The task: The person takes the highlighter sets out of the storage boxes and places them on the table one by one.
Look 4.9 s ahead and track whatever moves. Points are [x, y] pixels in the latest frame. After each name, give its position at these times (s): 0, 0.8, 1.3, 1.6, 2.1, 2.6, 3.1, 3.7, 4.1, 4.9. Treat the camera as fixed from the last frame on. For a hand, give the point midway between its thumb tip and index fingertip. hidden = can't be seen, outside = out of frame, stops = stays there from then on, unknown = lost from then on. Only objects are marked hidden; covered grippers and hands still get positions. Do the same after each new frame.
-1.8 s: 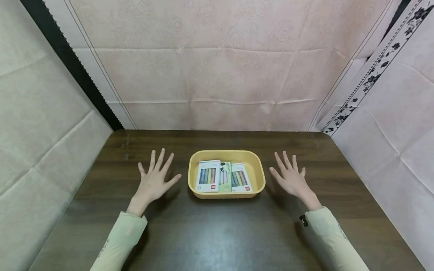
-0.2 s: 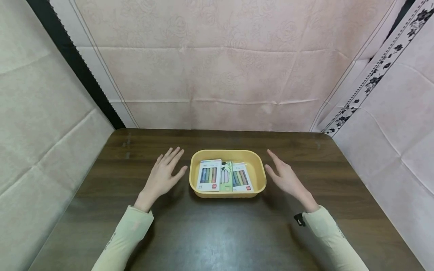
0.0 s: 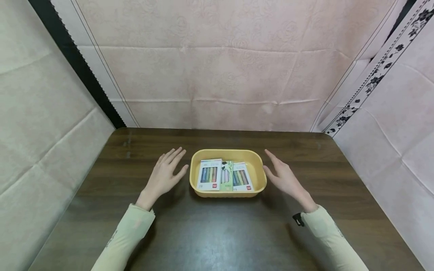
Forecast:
left hand: [185, 158] [191, 157] [193, 158] [195, 159] [197, 160] stops
right hand: [263, 158] [255, 159] [250, 160] [246, 161] [239, 163] [233, 167] [227, 167] [223, 167] [221, 165] [215, 165]

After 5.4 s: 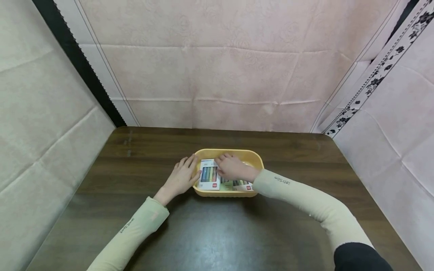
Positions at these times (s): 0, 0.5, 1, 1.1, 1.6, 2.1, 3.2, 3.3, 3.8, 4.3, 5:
white highlighter box: [210, 175] [209, 175] [210, 174] [210, 175] [209, 174] [209, 173] [216, 171] [217, 170] [224, 168] [234, 165] [247, 161]
right hand: [214, 166] [213, 169] [213, 166] [213, 164] [214, 162] [213, 160] [220, 155] [221, 154] [226, 151] [234, 147] [247, 145]

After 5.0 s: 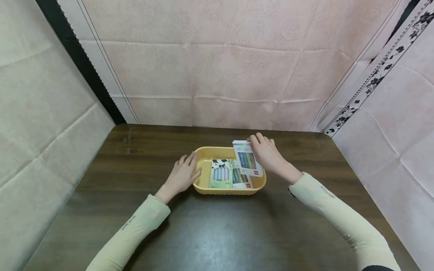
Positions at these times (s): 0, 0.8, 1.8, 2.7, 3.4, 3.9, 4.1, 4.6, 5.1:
white highlighter box: [248, 159] [267, 150] [283, 159] [283, 175] [282, 175] stops
right hand: [247, 144] [271, 132] [288, 140] [287, 156] [286, 158] [284, 159] stops

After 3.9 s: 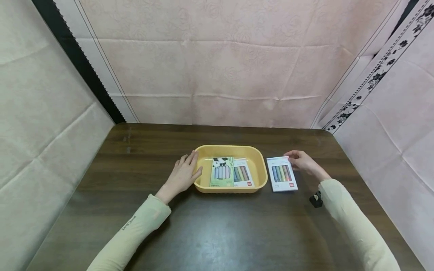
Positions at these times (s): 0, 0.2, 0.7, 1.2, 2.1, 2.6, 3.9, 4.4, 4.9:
right hand: [285, 157] [285, 158] [284, 158] [283, 159] [284, 160] [285, 159] [280, 146] [271, 145] [257, 149]

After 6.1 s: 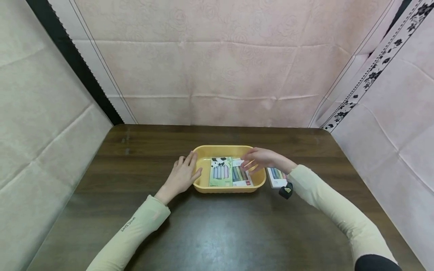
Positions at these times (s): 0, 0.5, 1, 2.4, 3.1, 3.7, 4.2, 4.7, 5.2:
right hand: [241, 159] [238, 158] [235, 157] [226, 157] [227, 157] [226, 161] stops

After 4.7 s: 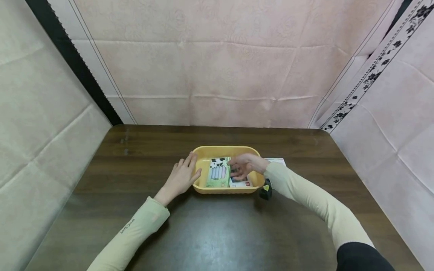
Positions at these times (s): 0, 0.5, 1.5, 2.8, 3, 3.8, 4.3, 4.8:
green cow-print highlighter box: [218, 172] [219, 172] [223, 169] [230, 165] [232, 165] [236, 161] [239, 159] [242, 158]
right hand: [226, 164] [225, 163] [230, 160] [236, 154] [238, 154] [242, 152] [245, 154] [249, 153]

